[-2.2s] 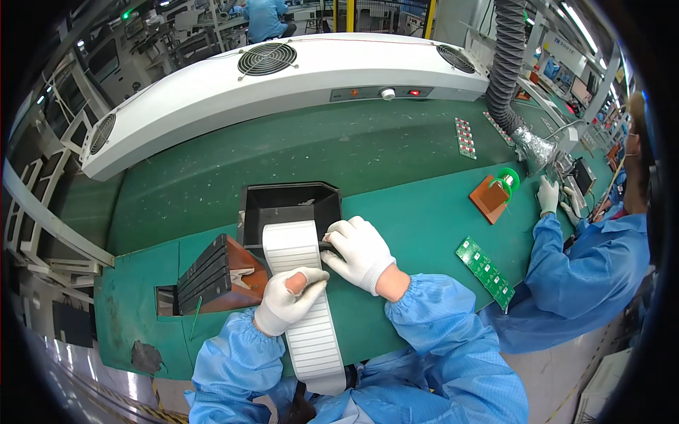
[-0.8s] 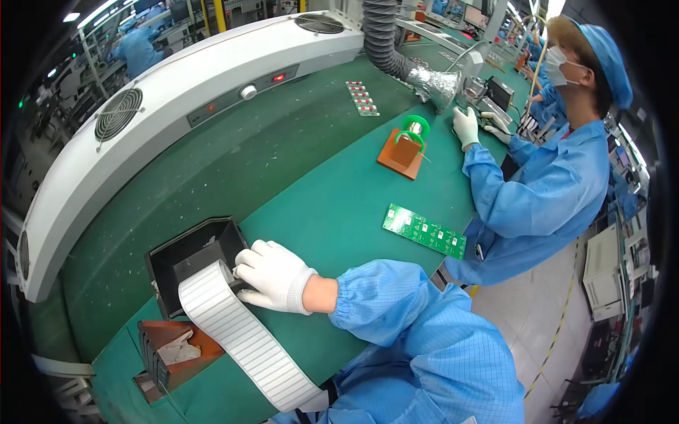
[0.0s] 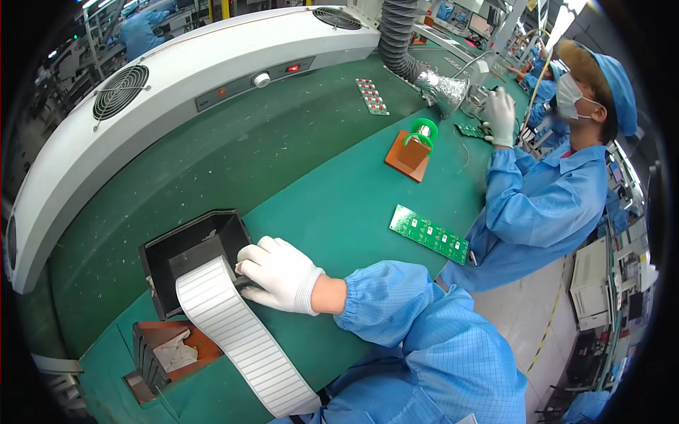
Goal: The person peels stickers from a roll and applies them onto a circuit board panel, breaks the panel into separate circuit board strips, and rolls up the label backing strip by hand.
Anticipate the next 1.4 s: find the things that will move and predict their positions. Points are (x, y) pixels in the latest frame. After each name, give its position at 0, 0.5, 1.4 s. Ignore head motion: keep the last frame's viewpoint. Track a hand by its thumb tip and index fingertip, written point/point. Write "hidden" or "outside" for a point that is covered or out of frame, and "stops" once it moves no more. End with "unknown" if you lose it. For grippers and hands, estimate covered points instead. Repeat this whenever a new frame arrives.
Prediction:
left hand: (259, 379)/(238, 360) (255, 382)/(234, 363) outside/(245, 415)

